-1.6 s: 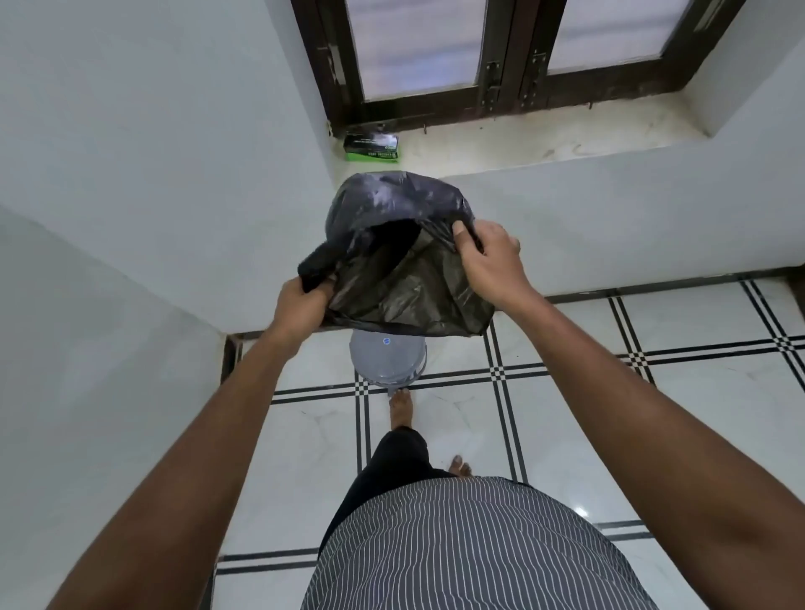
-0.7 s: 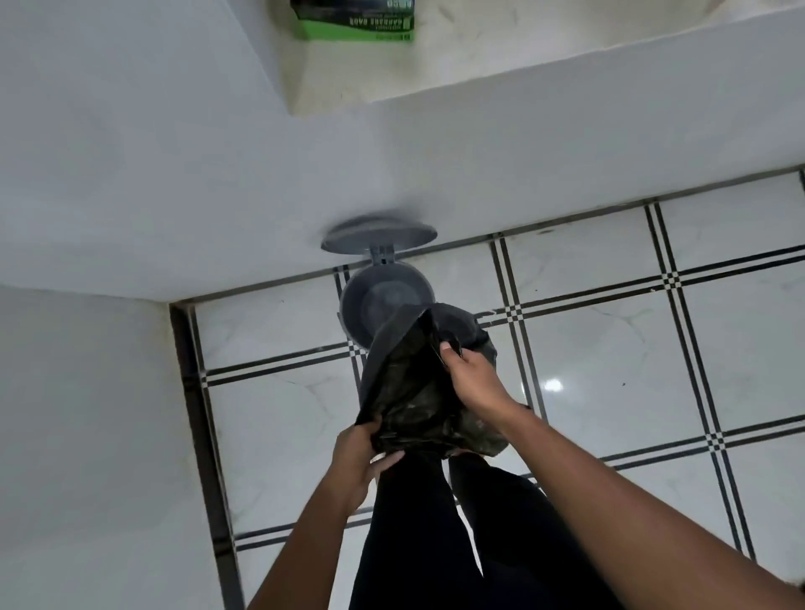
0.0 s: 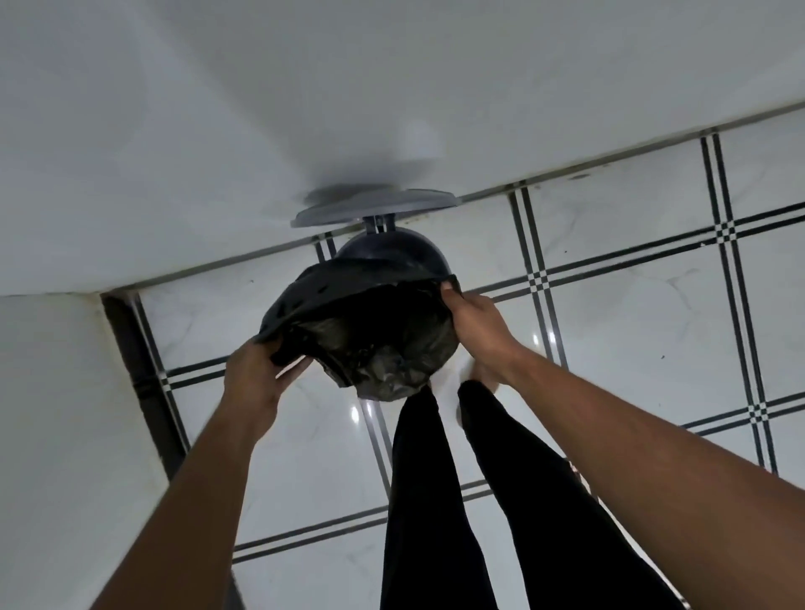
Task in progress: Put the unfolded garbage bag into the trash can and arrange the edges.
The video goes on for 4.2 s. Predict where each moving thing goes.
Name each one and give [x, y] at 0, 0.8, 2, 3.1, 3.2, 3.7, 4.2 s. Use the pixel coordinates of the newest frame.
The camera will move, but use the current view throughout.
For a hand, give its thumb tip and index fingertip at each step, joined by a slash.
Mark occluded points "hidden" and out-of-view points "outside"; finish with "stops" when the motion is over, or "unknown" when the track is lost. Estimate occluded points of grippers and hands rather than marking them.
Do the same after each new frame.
black garbage bag: [367, 325] [387, 284] [382, 269] [380, 278] [382, 279] [390, 287] [386, 287]
left hand: [285, 345]/[296, 328] [343, 302]/[321, 286] [325, 284]/[334, 294] [317, 325]/[323, 314] [317, 327]/[325, 317] [327, 340]/[334, 331] [348, 353]/[349, 353]
right hand: [444, 280]/[437, 322] [441, 246]/[441, 269] [440, 242]/[456, 269] [449, 290]/[447, 301] [448, 299]/[448, 304] [461, 311]/[456, 307] [448, 312]/[446, 313]

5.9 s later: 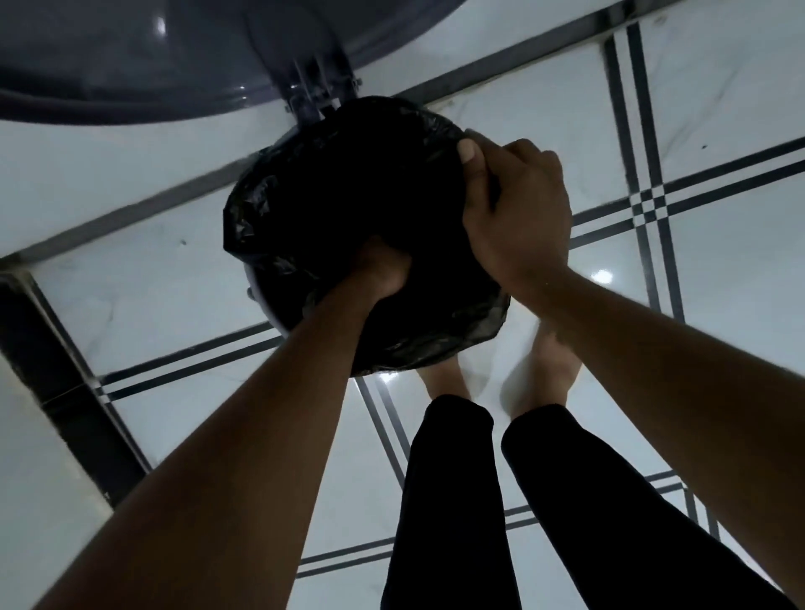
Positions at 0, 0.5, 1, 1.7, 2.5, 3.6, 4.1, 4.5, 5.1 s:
black garbage bag: [367, 226] [371, 236] [370, 239] [383, 246] [364, 245] [369, 232] [345, 219] [356, 227] [379, 244]
left hand: [401, 252]/[392, 247] [376, 357]/[356, 340] [338, 325]/[302, 330] [250, 314]/[313, 306] [315, 262]/[262, 209] [341, 229]/[342, 232] [391, 233]/[365, 227] unknown
right hand: [475, 145]/[468, 139] [518, 227]/[521, 264] [504, 312]/[502, 326] [506, 328]/[503, 328] [390, 181]/[433, 116] [469, 100]/[476, 99] [472, 158]/[487, 123] unknown

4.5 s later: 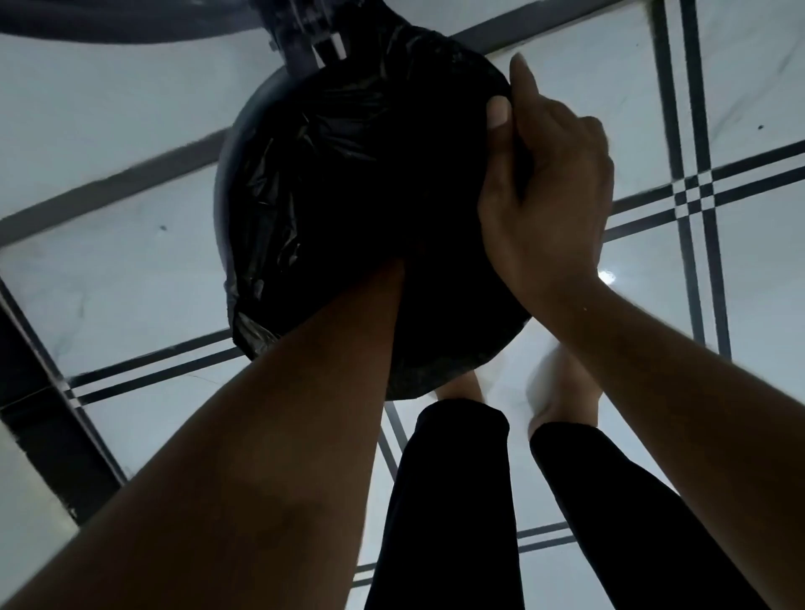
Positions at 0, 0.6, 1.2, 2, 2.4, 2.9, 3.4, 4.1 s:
black garbage bag: [359, 206] [391, 226] [382, 221] [333, 207] [362, 225] [348, 232] [370, 223] [379, 220]

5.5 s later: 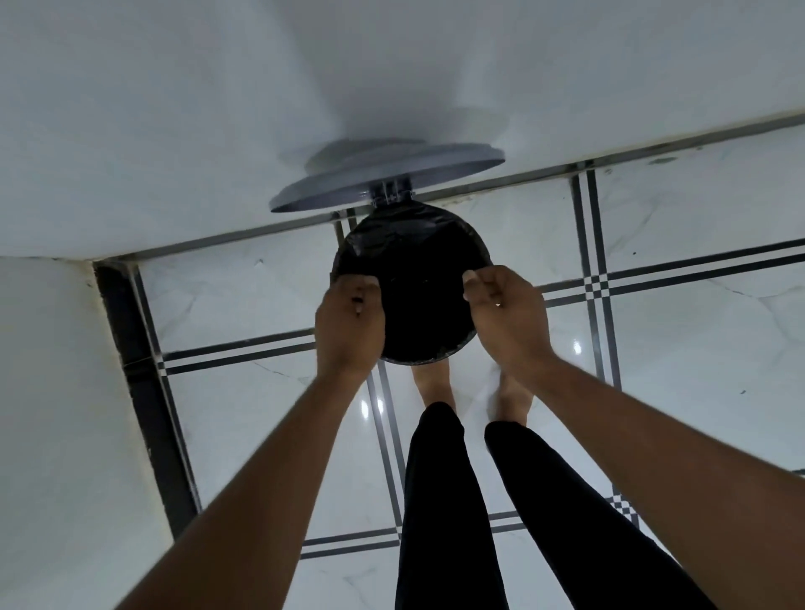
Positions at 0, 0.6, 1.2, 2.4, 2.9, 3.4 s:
black garbage bag: [413, 282] [413, 282] [413, 282] [414, 281] [412, 284] [436, 288]
gray trash can lid: [387, 175] [387, 175] [399, 171] stops
left hand: [366, 285]/[376, 295] [355, 193]/[333, 166] [333, 199]/[343, 164] [331, 251]/[324, 259] [334, 314]/[347, 323] [378, 206]/[360, 176]
right hand: [472, 272]/[468, 283] [453, 144]/[456, 123] [452, 171]/[465, 152] [486, 230]/[500, 235] [503, 272]/[490, 295] [491, 143]/[489, 140]

